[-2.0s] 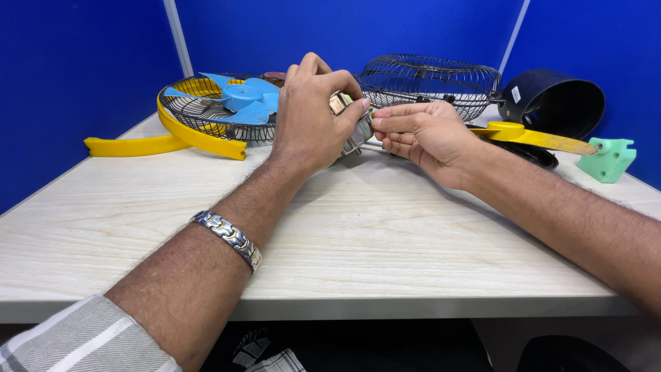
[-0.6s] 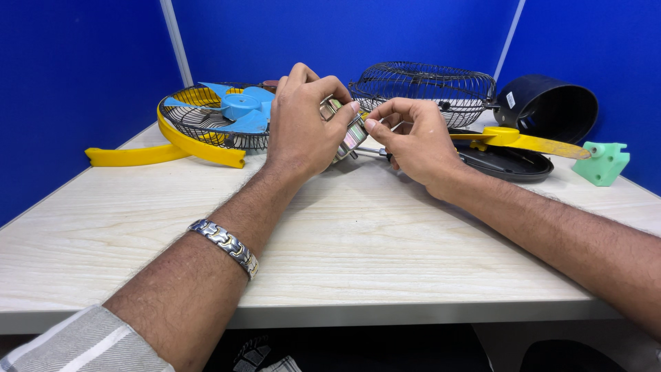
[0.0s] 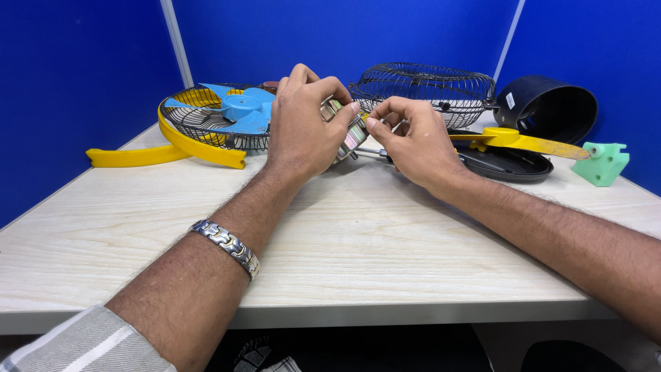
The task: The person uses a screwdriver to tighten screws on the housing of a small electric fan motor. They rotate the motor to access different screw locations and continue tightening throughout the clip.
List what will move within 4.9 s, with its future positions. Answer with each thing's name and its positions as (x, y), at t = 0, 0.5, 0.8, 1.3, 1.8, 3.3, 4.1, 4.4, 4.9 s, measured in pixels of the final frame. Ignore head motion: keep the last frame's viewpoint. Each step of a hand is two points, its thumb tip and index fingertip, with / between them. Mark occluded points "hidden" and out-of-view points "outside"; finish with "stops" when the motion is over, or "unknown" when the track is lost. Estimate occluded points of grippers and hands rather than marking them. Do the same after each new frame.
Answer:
left hand: (354, 106)/(345, 112) (354, 106)/(345, 110) (353, 106)/(345, 111) (354, 106)/(345, 110) (353, 106)/(345, 110) (360, 147)/(345, 99) (362, 138)/(358, 114) (364, 155)/(363, 134) (347, 154)/(355, 136)
right hand: (368, 123)/(369, 127) (367, 125)/(367, 126) (369, 130)/(366, 127) (367, 126)/(368, 127) (368, 126)/(370, 130) (369, 137)/(368, 146) (369, 136)/(366, 142) (375, 146)/(374, 154) (402, 165)/(413, 148)

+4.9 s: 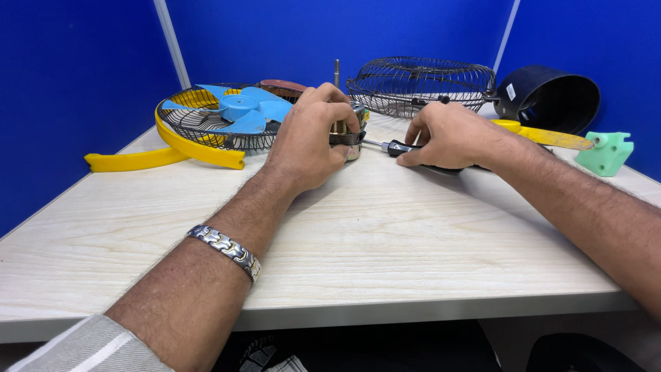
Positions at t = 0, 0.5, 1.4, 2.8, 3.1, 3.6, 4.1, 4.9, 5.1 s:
black-handled screwdriver: (400, 150) (428, 98) (401, 150) (396, 130) (399, 146) (396, 149) (397, 123) (399, 117) (406, 113)
left hand: (346, 152)/(353, 134) (344, 153)/(354, 137) (347, 153)/(350, 136) (351, 132)/(347, 113) (351, 131)/(348, 114) (349, 130)/(347, 113) (350, 132)/(345, 115) (351, 130)/(346, 113) (354, 127)/(347, 110)
right hand: (402, 161)/(413, 144) (429, 82)/(415, 86) (364, 150)/(362, 152) (356, 144)/(358, 149) (357, 139)/(358, 147) (354, 142)/(355, 148) (353, 144)/(360, 146) (353, 141)/(359, 137) (361, 140)/(364, 134)

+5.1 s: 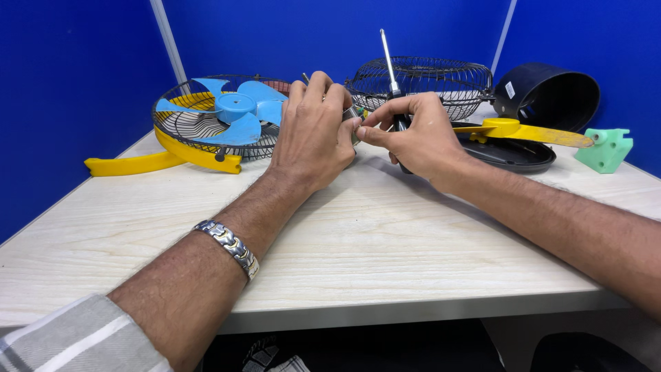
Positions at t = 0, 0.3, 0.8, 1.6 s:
black-handled screwdriver: (399, 109) (404, 106) (412, 106) (416, 102)
left hand: (353, 125)/(346, 109) (362, 121)/(351, 108) (363, 123)/(338, 110) (373, 152)/(353, 107)
right hand: (360, 138)/(364, 132) (367, 134)/(374, 131) (375, 123)/(378, 122) (380, 119)/(386, 120)

